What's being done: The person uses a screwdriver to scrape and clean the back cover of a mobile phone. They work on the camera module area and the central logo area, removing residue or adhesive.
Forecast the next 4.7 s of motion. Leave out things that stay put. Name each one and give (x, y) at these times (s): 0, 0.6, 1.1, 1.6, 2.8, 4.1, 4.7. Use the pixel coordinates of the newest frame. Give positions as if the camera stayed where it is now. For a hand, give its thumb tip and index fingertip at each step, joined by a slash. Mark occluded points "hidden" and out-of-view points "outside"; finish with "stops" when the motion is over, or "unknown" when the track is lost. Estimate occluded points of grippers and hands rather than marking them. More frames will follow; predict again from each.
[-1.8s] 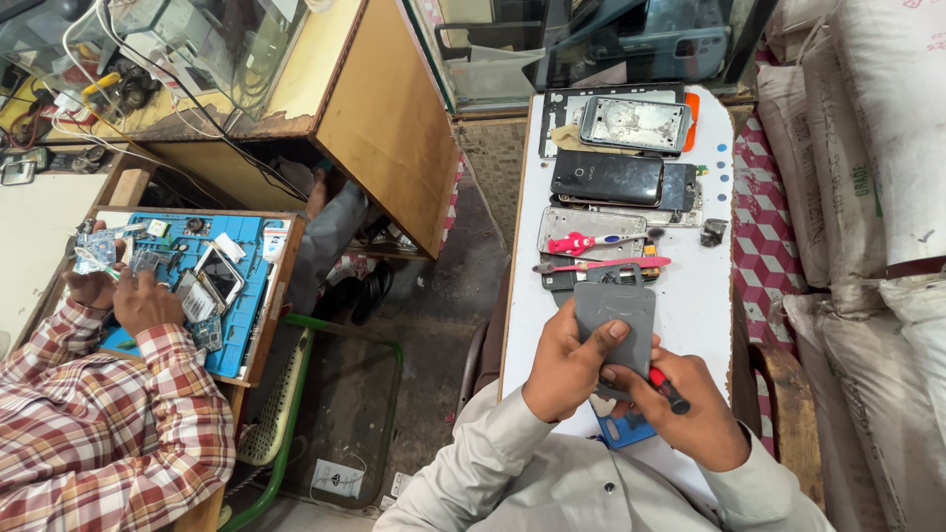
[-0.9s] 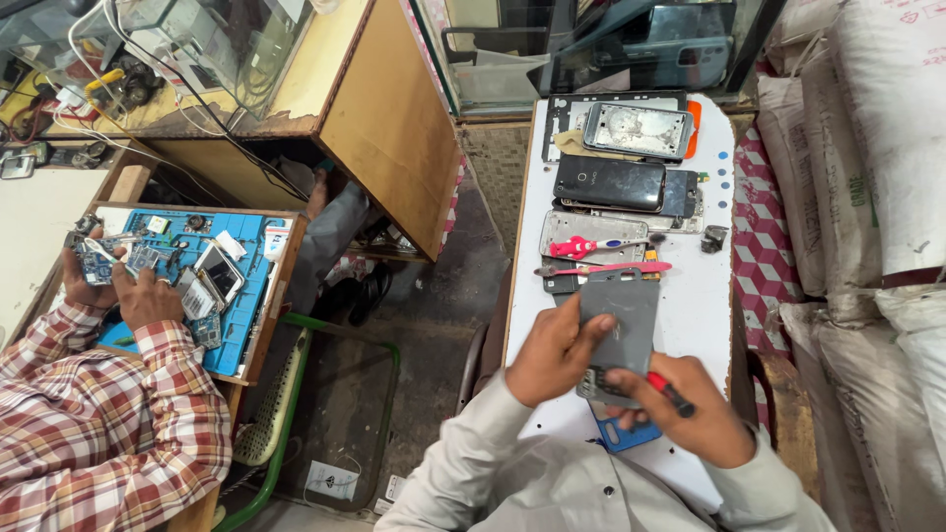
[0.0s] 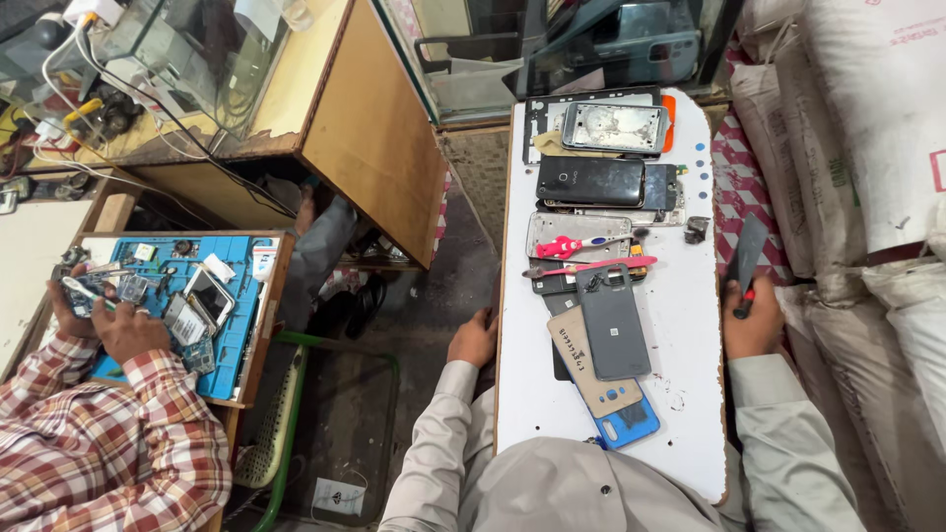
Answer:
gray phone back cover with camera module: (746, 254) (727, 275) (750, 235) (781, 302) (643, 339) (653, 362) (637, 355)
red and black screwdriver: (748, 297) (754, 283) (759, 271) (802, 345) (735, 362) (720, 355) (700, 354)
left hand: (499, 315)/(486, 307) (498, 312)/(483, 305) (501, 319)/(491, 307) (492, 320)/(491, 316) (610, 374)/(596, 389) (647, 323)/(661, 297) (626, 292)/(649, 289)
right hand: (730, 280)/(744, 290) (711, 284)/(730, 264) (759, 266)/(775, 244) (760, 325)/(804, 295) (705, 354)/(699, 335) (684, 328)/(685, 310) (659, 338)/(679, 312)

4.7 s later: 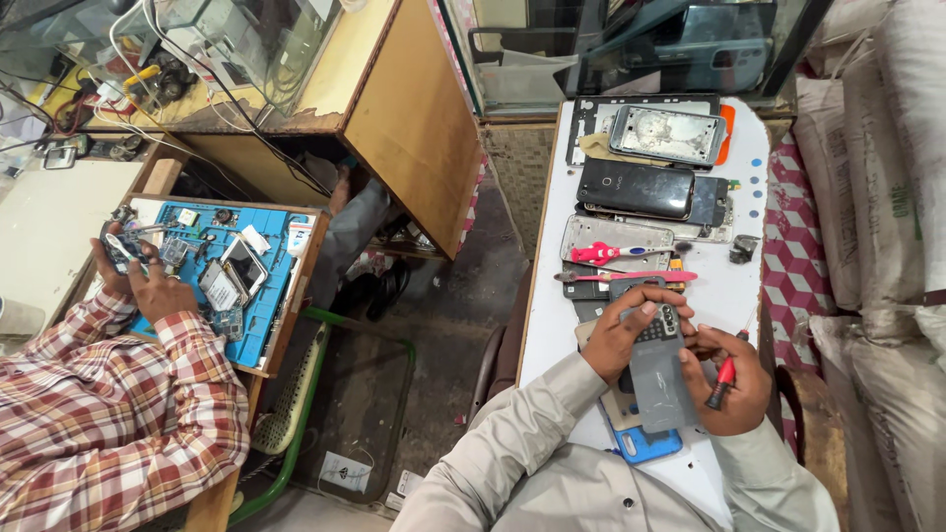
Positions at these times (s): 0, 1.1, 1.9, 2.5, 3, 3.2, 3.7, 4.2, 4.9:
gray phone back cover with camera module: (659, 366) (656, 332) (676, 332) (678, 334) (655, 343) (651, 340) (668, 339) (673, 331) (671, 333)
red and black screwdriver: (727, 371) hidden (723, 385) (741, 382) (750, 378) (755, 369) (749, 368) (760, 369) (760, 367)
left hand: (652, 302)/(677, 300) (620, 307)/(662, 270) (640, 300)/(699, 305) (658, 298)/(696, 308) (642, 306)/(658, 310) (643, 308)/(660, 315) (669, 308)/(700, 316) stops
right hand: (685, 351)/(708, 326) (741, 381)/(716, 339) (703, 362)/(716, 348) (723, 359)/(734, 346) (731, 357)/(729, 348) (737, 356)/(735, 347) (728, 359)/(729, 351) (744, 355)/(745, 347) (745, 355)/(730, 342)

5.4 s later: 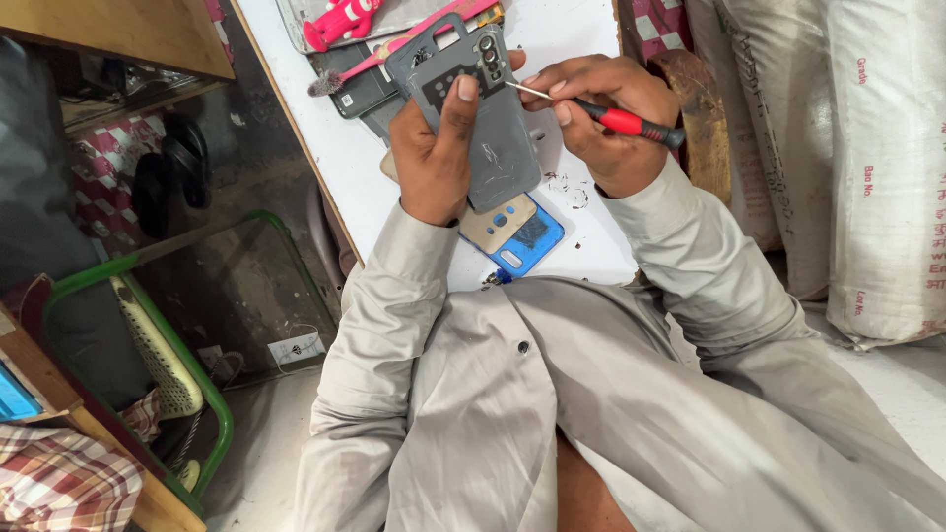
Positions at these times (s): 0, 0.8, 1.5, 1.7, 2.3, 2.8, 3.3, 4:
red and black screwdriver: (603, 114) (606, 116) (617, 113) (617, 110) (611, 111) (622, 107) (613, 117) (618, 118)
left hand: (464, 82)/(499, 63) (476, 81)/(508, 66) (478, 81)/(510, 69) (478, 80)/(510, 71) (475, 80)/(510, 70) (469, 76)/(511, 66) (480, 83)/(512, 74) (482, 82)/(518, 72)
right hand: (559, 101)/(562, 89) (565, 107)/(565, 96) (577, 99)/(574, 92) (573, 99)/(569, 92) (565, 104)/(559, 97) (581, 96)/(571, 91) (564, 105)/(562, 97) (572, 103)/(571, 98)

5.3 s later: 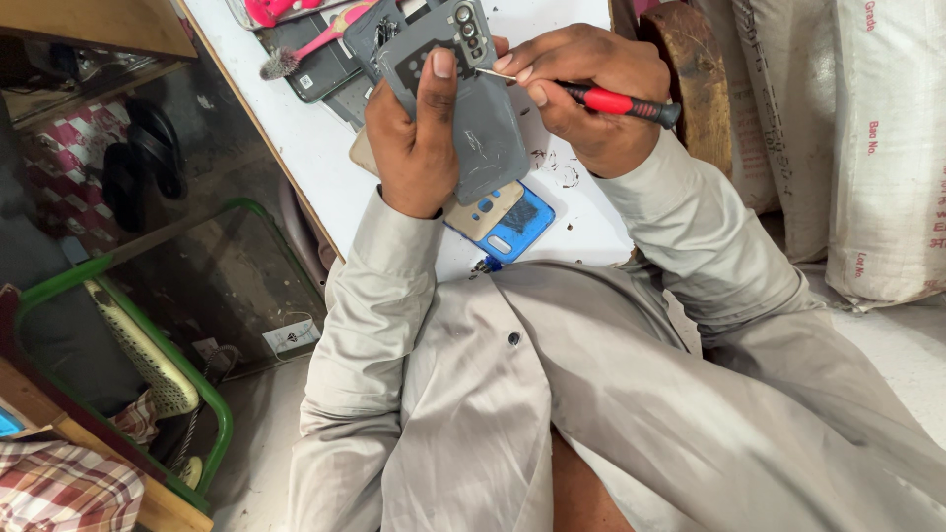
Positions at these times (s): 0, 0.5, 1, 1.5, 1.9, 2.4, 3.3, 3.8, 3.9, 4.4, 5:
red and black screwdriver: (587, 96) (584, 97) (581, 99) (589, 98) (584, 99) (583, 100) (562, 127) (549, 135) stops
left hand: (441, 59)/(481, 49) (443, 59)/(469, 55) (442, 60)/(474, 51) (434, 51)/(476, 37) (433, 53)/(480, 45) (434, 52)/(480, 41) (418, 48)/(468, 28) (417, 53)/(468, 28) (417, 50)/(466, 29) (434, 54)/(470, 49) (438, 56)/(458, 85)
right hand: (528, 82)/(529, 71) (527, 84)/(528, 73) (524, 89)/(529, 80) (535, 81)/(538, 70) (524, 82)/(525, 71) (524, 89)/(522, 75) (507, 109)/(504, 90) stops

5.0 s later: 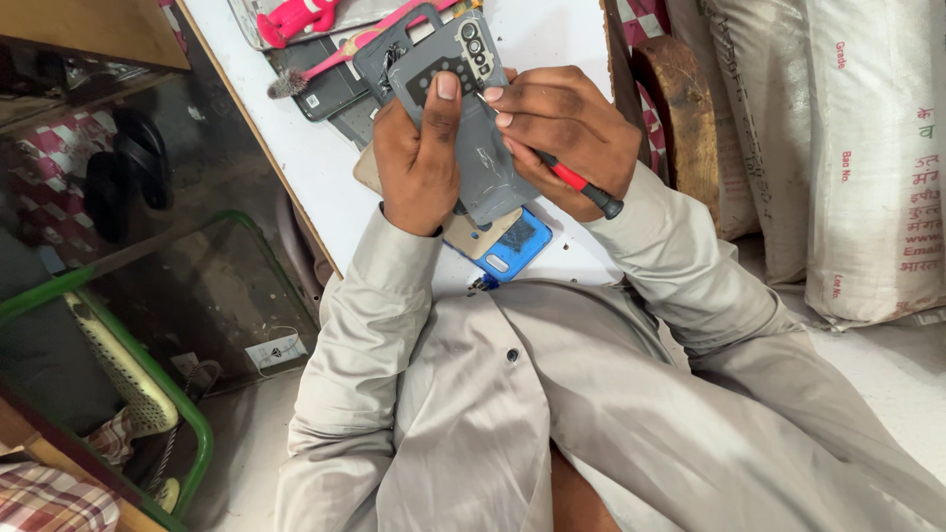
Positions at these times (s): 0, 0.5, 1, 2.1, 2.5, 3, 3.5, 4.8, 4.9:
gray phone back cover with camera module: (466, 117) (465, 115) (468, 116) (465, 120) (468, 120) (472, 125) (467, 121) (486, 129) (478, 129)
red and black screwdriver: (556, 164) (555, 166) (554, 166) (568, 165) (571, 161) (568, 160) (574, 160) (580, 143) (577, 145)
left hand: (444, 81)/(461, 109) (451, 82)/(470, 107) (453, 87)/(467, 117) (447, 83)/(495, 77) (452, 91)/(482, 85) (457, 95)/(476, 109) (449, 92)/(485, 91) (474, 102)/(479, 120) (469, 92)/(475, 119)
right hand: (505, 130)/(506, 120) (504, 129)/(506, 118) (505, 127)/(507, 116) (515, 135)/(526, 124) (516, 129)/(526, 120) (515, 128)/(520, 120) (515, 128)/(525, 115) (518, 119)/(531, 105) (519, 122)/(531, 105)

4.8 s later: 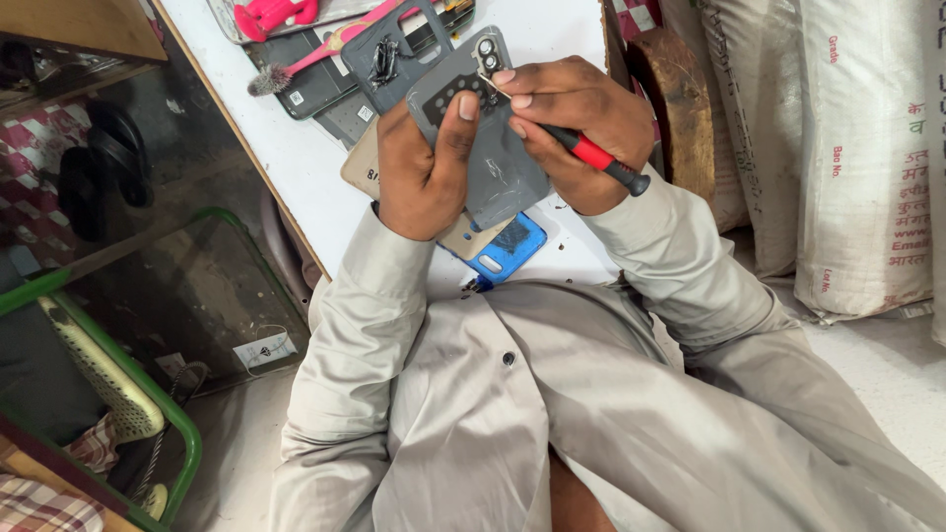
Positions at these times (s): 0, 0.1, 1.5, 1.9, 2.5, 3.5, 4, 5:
red and black screwdriver: (575, 142) (572, 144) (562, 170) (566, 161) (575, 151) (588, 151) (588, 146) (567, 171)
left hand: (467, 99)/(472, 118) (461, 89)/(468, 116) (456, 99)/(463, 128) (459, 102)/(471, 115) (466, 105)/(475, 91) (461, 102)/(470, 115) (457, 105)/(478, 96) (440, 91)/(457, 123)
right hand: (512, 117)/(525, 103) (513, 120)/(526, 103) (504, 133)/(505, 121) (503, 128)/(511, 120) (507, 131)/(520, 119) (518, 129)/(530, 120) (518, 139)/(529, 123) (503, 140)/(511, 134)

